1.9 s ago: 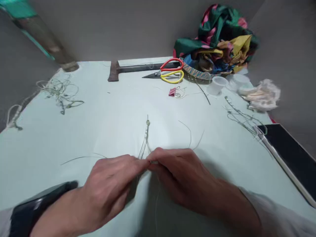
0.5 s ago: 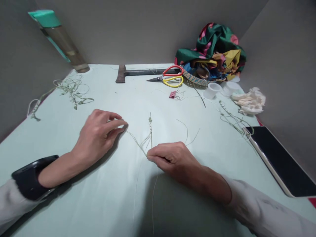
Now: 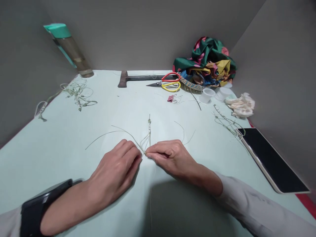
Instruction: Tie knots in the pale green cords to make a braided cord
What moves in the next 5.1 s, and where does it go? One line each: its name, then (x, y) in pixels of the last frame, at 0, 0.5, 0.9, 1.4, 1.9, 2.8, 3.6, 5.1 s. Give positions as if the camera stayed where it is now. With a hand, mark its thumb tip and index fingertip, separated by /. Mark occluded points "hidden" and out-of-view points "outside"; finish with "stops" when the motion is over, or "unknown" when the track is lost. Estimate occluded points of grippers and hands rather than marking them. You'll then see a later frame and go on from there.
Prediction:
left hand: (138, 154)/(140, 164) (142, 155)/(142, 167) (138, 157)/(137, 173) (130, 108)/(136, 114) (140, 144)/(150, 145) (140, 146)/(144, 156) (151, 153)/(145, 154) (144, 150)/(139, 162)
right hand: (146, 153)/(144, 160) (146, 150)/(144, 156) (152, 154)/(153, 167) (147, 151)/(147, 159) (149, 150)/(150, 159) (151, 148)/(150, 156) (151, 148)/(150, 157) (151, 150)/(148, 159)

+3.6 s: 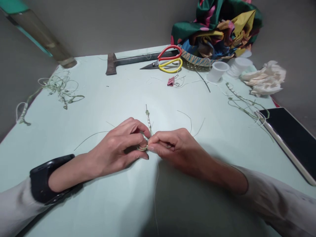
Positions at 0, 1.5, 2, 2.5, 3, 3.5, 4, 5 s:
left hand: (151, 152)/(144, 154) (140, 153)/(136, 167) (134, 151)/(131, 169) (128, 135)/(124, 152) (130, 91)/(126, 105) (139, 86)/(140, 90) (133, 84)/(133, 87) (140, 153)/(150, 158)
right hand: (151, 145)/(151, 156) (152, 147)/(148, 158) (164, 152)/(157, 165) (165, 156)/(158, 167) (170, 163)/(168, 161) (166, 158)/(170, 160) (145, 161)/(154, 161) (152, 151)/(162, 163)

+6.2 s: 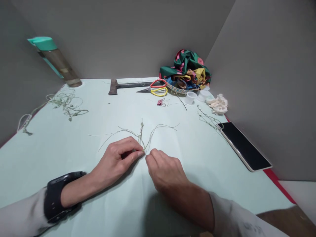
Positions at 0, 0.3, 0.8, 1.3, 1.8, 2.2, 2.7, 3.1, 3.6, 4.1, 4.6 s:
left hand: (141, 150)/(143, 156) (141, 149)/(142, 157) (137, 148)/(143, 155) (138, 150)/(142, 159) (138, 144)/(138, 154) (137, 145)/(138, 154) (137, 144)/(137, 153) (137, 143)/(139, 147) (138, 146)/(140, 154) stops
right hand: (154, 164)/(145, 169) (153, 162)/(149, 165) (148, 171)/(150, 182) (149, 135)/(153, 143) (144, 143)/(140, 147) (147, 140)/(140, 149) (144, 142)/(141, 150) (139, 144)/(144, 149) (148, 134)/(141, 129) (146, 146)/(143, 154) (149, 149)/(160, 156)

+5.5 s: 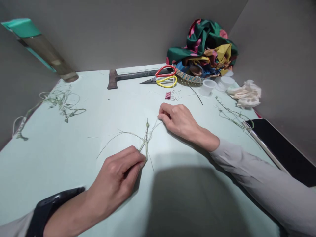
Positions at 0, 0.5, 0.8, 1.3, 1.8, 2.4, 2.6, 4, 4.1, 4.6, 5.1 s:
left hand: (140, 158)/(144, 170) (140, 158)/(143, 170) (142, 159)/(143, 168) (142, 160)/(148, 167) (141, 160)/(151, 166) (141, 161)/(151, 167) (138, 162)/(149, 169) (111, 140)/(116, 139) (111, 139)/(116, 139) (108, 139)/(115, 143) (136, 133)/(141, 137)
right hand: (157, 118)/(159, 115) (163, 113)/(166, 107) (208, 148)/(213, 159) (159, 134)/(158, 136) (163, 126)/(164, 131) (155, 132)/(152, 136) (151, 137)/(152, 144) (155, 134)/(153, 143) stops

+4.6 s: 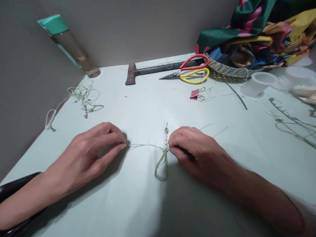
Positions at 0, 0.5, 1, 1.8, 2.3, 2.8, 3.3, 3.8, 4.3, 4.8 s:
left hand: (121, 143)/(127, 148) (152, 139)/(157, 144) (154, 138)/(157, 146) (154, 135)/(159, 139) (149, 137)/(157, 145) (134, 140)/(144, 146) (106, 143)/(119, 145) (153, 139)/(161, 141) (148, 141)/(151, 146) (145, 145)/(151, 149)

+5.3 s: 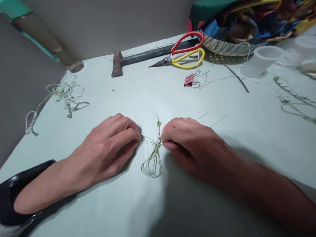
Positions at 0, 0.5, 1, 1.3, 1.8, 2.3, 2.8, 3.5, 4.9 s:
left hand: (133, 139)/(142, 144) (129, 150)/(141, 155) (146, 137)/(155, 138) (147, 140)/(152, 145) (155, 139)/(156, 146) (157, 142)/(162, 147) (158, 143)/(160, 149) (158, 144)/(160, 149) (152, 140)/(155, 147)
right hand: (169, 138)/(168, 152) (170, 138)/(167, 151) (168, 138)/(165, 148) (167, 138)/(167, 151) (172, 139)/(168, 151) (175, 141)/(170, 152) (201, 153)/(193, 165) outside (173, 148)/(166, 152)

